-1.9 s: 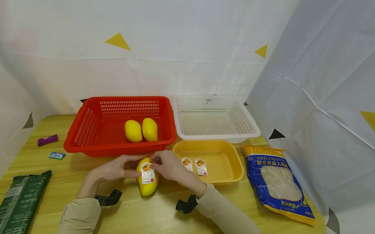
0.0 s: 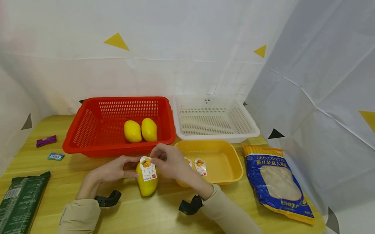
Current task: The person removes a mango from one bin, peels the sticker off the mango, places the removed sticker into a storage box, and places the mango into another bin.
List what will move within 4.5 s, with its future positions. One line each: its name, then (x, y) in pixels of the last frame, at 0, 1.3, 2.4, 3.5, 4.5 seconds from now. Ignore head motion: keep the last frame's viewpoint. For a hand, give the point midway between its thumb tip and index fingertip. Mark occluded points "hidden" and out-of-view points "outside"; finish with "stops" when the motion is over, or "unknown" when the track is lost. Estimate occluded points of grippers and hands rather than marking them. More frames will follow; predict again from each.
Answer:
white mango label sticker: (148, 169) (173, 163) (198, 156) (212, 163) (214, 167)
right hand: (155, 160) (177, 157) (202, 153) (218, 159) (220, 161)

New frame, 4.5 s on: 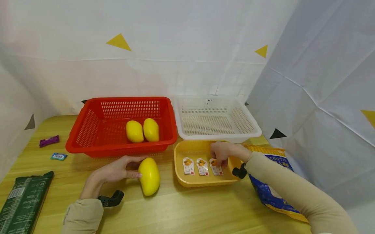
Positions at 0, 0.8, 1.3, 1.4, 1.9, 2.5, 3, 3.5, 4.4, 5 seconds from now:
right hand: (222, 161) (221, 163) (222, 165) (221, 165) (217, 162) (198, 162) (180, 164) (165, 165) (153, 167) (153, 168)

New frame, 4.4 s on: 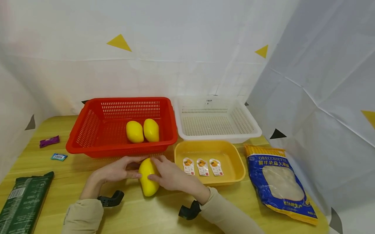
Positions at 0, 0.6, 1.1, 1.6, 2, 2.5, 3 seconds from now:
left hand: (152, 166) (144, 164) (129, 161) (104, 138) (81, 130) (79, 133) unknown

